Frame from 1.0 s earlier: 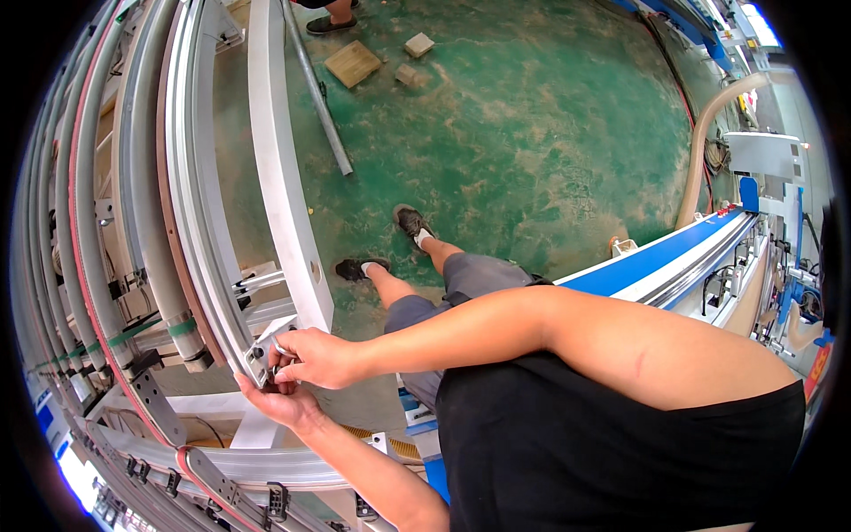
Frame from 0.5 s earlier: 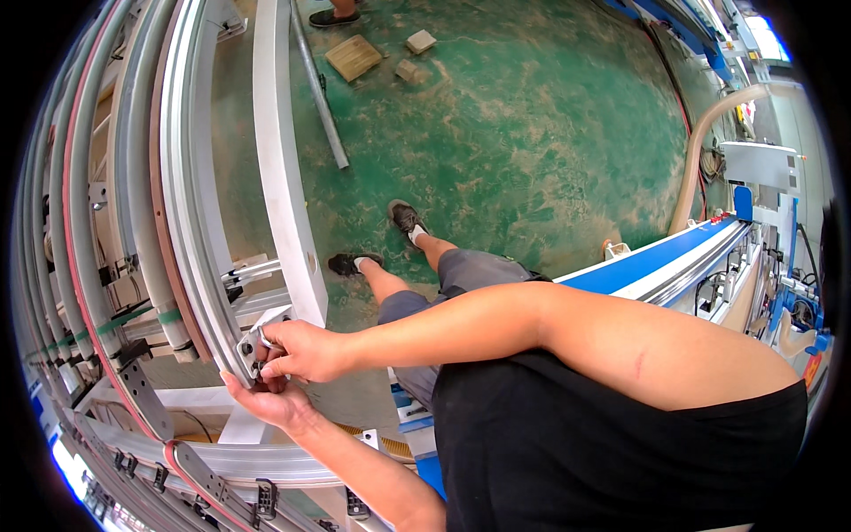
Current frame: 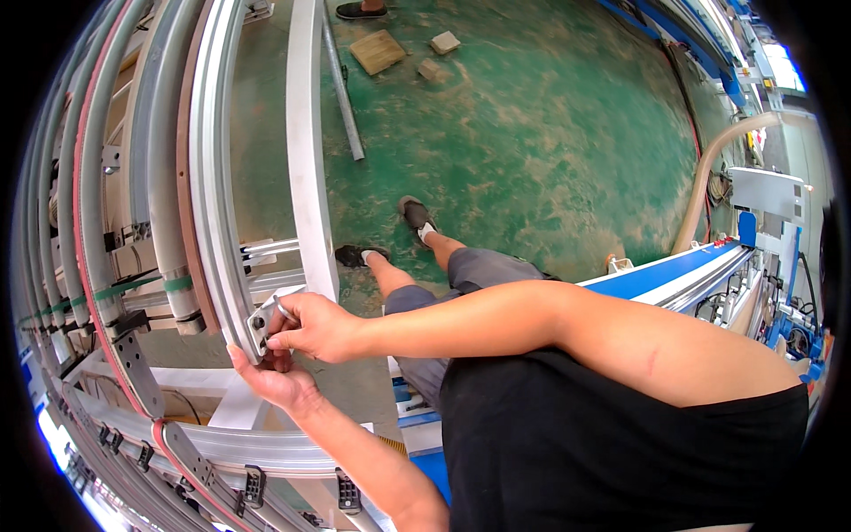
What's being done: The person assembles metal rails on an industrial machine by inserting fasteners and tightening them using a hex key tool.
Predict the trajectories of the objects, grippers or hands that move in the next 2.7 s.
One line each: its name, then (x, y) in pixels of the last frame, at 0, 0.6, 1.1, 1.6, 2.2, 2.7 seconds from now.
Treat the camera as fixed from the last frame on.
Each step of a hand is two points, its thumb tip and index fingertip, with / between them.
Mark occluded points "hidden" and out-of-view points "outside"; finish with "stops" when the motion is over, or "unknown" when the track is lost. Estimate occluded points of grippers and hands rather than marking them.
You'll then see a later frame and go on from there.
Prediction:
silver hex key: (285, 311) (312, 298) (309, 293) (310, 292) (304, 306) (294, 310)
left hand: (225, 353)/(244, 322) (263, 319)/(281, 319) (264, 313)/(283, 309) (261, 314)/(278, 311) (256, 329)/(268, 315) (233, 344)/(253, 317)
right hand: (274, 346)/(275, 336) (292, 327)/(303, 323) (299, 320)/(305, 308) (296, 313)/(303, 313) (288, 328)/(292, 325) (283, 344)/(286, 330)

